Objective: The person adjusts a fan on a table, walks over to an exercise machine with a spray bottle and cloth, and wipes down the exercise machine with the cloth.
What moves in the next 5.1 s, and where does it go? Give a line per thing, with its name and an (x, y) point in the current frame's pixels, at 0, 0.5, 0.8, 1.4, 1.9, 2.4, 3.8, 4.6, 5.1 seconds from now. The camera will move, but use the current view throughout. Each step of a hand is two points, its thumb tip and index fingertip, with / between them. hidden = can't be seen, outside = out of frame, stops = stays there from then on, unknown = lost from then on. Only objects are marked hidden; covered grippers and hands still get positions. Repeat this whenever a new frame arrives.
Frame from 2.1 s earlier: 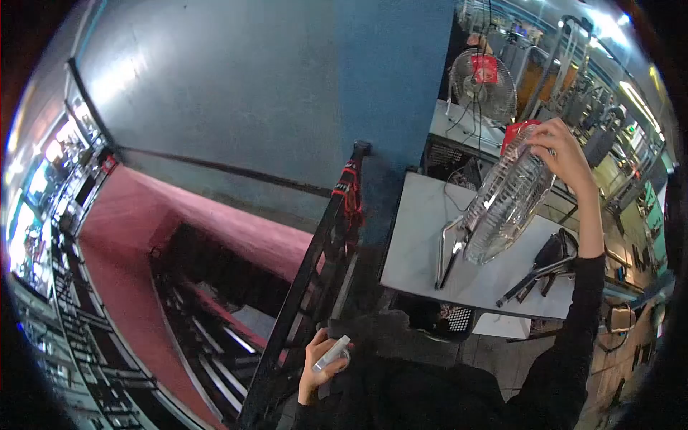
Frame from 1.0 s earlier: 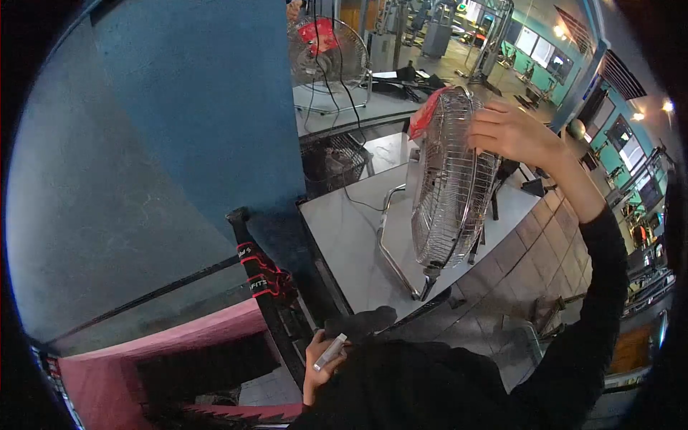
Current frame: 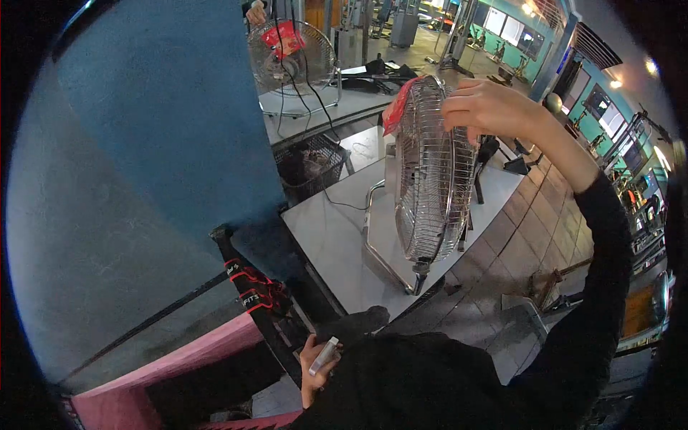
dark gray cloth: (355, 325) (355, 325) (351, 325) (350, 326) (354, 327) (359, 330) (369, 336) stops
left hand: (337, 360)/(337, 346) (337, 361)/(335, 347) (335, 364)/(332, 349) (328, 360)/(331, 348) (332, 363)/(334, 349) (337, 363)/(339, 349) (347, 365)/(351, 353) (346, 356)/(345, 344) (332, 346)/(337, 342)
right hand: (471, 140)/(453, 126) (469, 138)/(451, 125) (477, 148)/(453, 129) (474, 154)/(456, 136) (485, 162)/(470, 141) (489, 157)/(474, 141) (481, 161)/(456, 138) (419, 176)/(433, 145) (437, 165)/(441, 139)

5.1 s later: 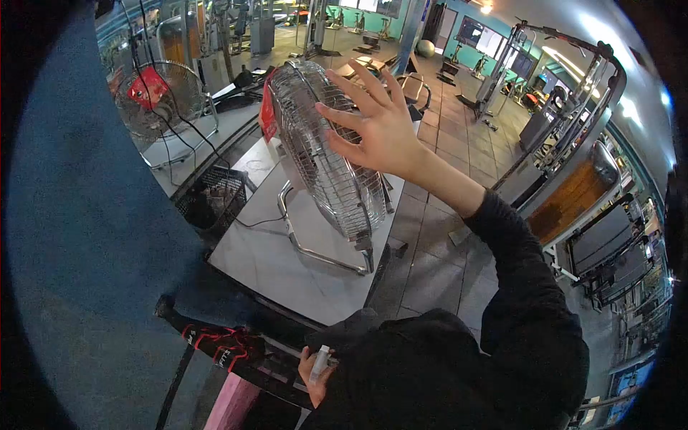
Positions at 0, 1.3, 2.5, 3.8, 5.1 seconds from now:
chrome wire-cage fan: (328, 159) (329, 142) (336, 139) (345, 143) (347, 132)
right hand: (331, 138)/(324, 112) (374, 226)/(382, 238) (385, 228)/(389, 240) (384, 233)/(388, 242) (383, 212)/(388, 225)

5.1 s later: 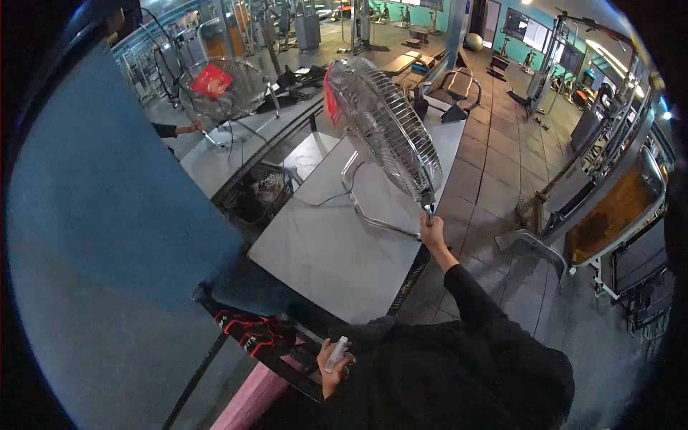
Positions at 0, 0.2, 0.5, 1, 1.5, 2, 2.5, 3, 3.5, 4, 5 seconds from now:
chrome wire-cage fan: (383, 134) (381, 142) (377, 125) (377, 105) (382, 117) (373, 112) (373, 114) (373, 114) (367, 116) (368, 110) (354, 115)
clear spray bottle: (340, 356) (339, 355) (338, 355) (339, 357) (339, 356) (339, 360) (356, 357) (450, 289) (377, 187) (379, 169) hidden
dark gray cloth: (363, 332) (363, 333) (366, 333) (366, 334) (364, 335) (363, 336) (365, 321) (440, 252) (405, 180) (415, 170) (451, 212)
left hand: (347, 357)/(347, 346) (347, 357)/(347, 345) (349, 359)/(346, 346) (349, 359)/(346, 349) (346, 357)/(343, 346) (349, 360)/(341, 349) (357, 357)/(351, 351) (433, 281)/(414, 276) (384, 171)/(344, 126) (382, 159)/(356, 114) (434, 157)/(368, 139)
right hand: (419, 215)/(423, 229) (414, 228)/(416, 240) (409, 208)/(410, 221) (409, 182)/(410, 187) (412, 202)/(412, 208) (398, 192)/(403, 190) (422, 216)/(427, 192) (429, 207)/(435, 183) (420, 143)/(425, 132) (403, 147)/(406, 146) (459, 170)/(454, 159)

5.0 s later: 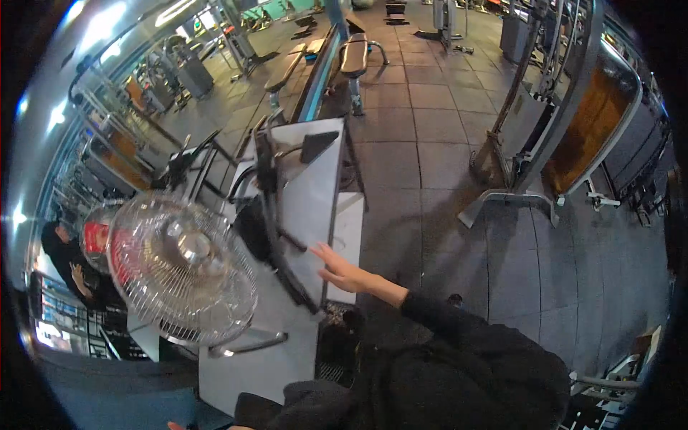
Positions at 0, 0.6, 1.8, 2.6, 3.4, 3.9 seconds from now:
clear spray bottle: hidden (478, 146) (454, 21) (493, 19) (518, 18) (541, 24)
dark gray cloth: (274, 408) (493, 139) (470, 20) (523, 47) (545, 46) (560, 36)
left hand: (196, 417)/(155, 408) (483, 147)/(447, 117) (453, 21)/(451, 19) (494, 20)/(495, 20) (520, 19)/(521, 19) (542, 25)/(543, 25)
right hand: (317, 271)/(313, 247) (518, 142)/(502, 135) (474, 20)/(474, 22) (528, 47)/(526, 47) (550, 45)/(550, 48) (567, 37)/(564, 36)

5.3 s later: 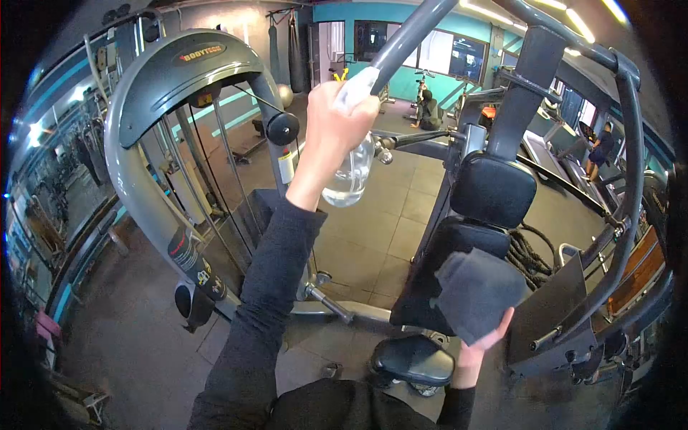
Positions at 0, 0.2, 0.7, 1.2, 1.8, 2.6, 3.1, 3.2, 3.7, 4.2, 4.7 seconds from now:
clear spray bottle: (350, 150) (332, 160) (282, 195) (298, 238) (297, 235) (290, 247) stops
dark gray cloth: (478, 292) (488, 235) (406, 4) (396, 25) (346, 110) (361, 108) (412, 5) (402, 9) (325, 117) (373, 70) (396, 15)
left hand: (367, 101)/(361, 104) (350, 110)/(352, 110) (283, 186)/(302, 168) (288, 236)/(307, 227) (294, 228)/(304, 215) (281, 236)/(293, 224) (282, 236)/(293, 225) (281, 237)/(293, 227) stops
right hand: (515, 309)/(496, 283) (516, 256)/(500, 225) (397, 27)/(403, 1) (394, 24)/(408, 19) (320, 149)/(329, 129) (313, 152)/(329, 135) (419, 3)/outside (410, 12)/outside (323, 136)/(340, 121) (336, 122)/(350, 118) (400, 27)/(411, 12)

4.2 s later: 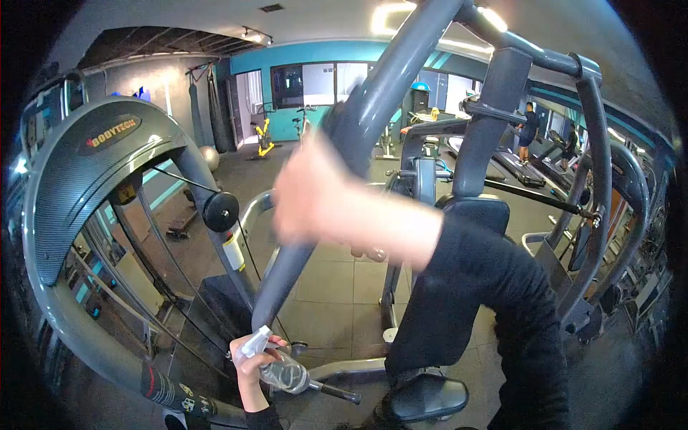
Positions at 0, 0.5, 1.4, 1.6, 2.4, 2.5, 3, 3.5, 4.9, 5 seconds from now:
clear spray bottle: (277, 367) (277, 368) (272, 366) (270, 367) (272, 368) (272, 368) (278, 369) (278, 368) (398, 358) (398, 348)
dark gray cloth: (339, 134) (369, 54) (458, 53) (406, 109) (363, 59) (374, 43) (311, 157) (498, 161) hidden hidden
left hand: (265, 361)/(272, 339) (265, 363)/(274, 343) (264, 364)/(277, 343) (262, 364)/(278, 345) (257, 365)/(275, 348) (257, 365)/(274, 348) (254, 361)/(273, 345) (259, 366)/(264, 351) (396, 361)/(388, 350) (397, 352)/(393, 339)
right hand: (302, 217)/(318, 206) (378, 71)/(387, 48) (447, 49)/(435, 41) (418, 89)/(383, 85) (441, 53)/(413, 48) (447, 43)/(418, 37) (368, 125)/(340, 140) (544, 153)/(525, 146) (522, 37)/(531, 36) (542, 46)/(552, 44)

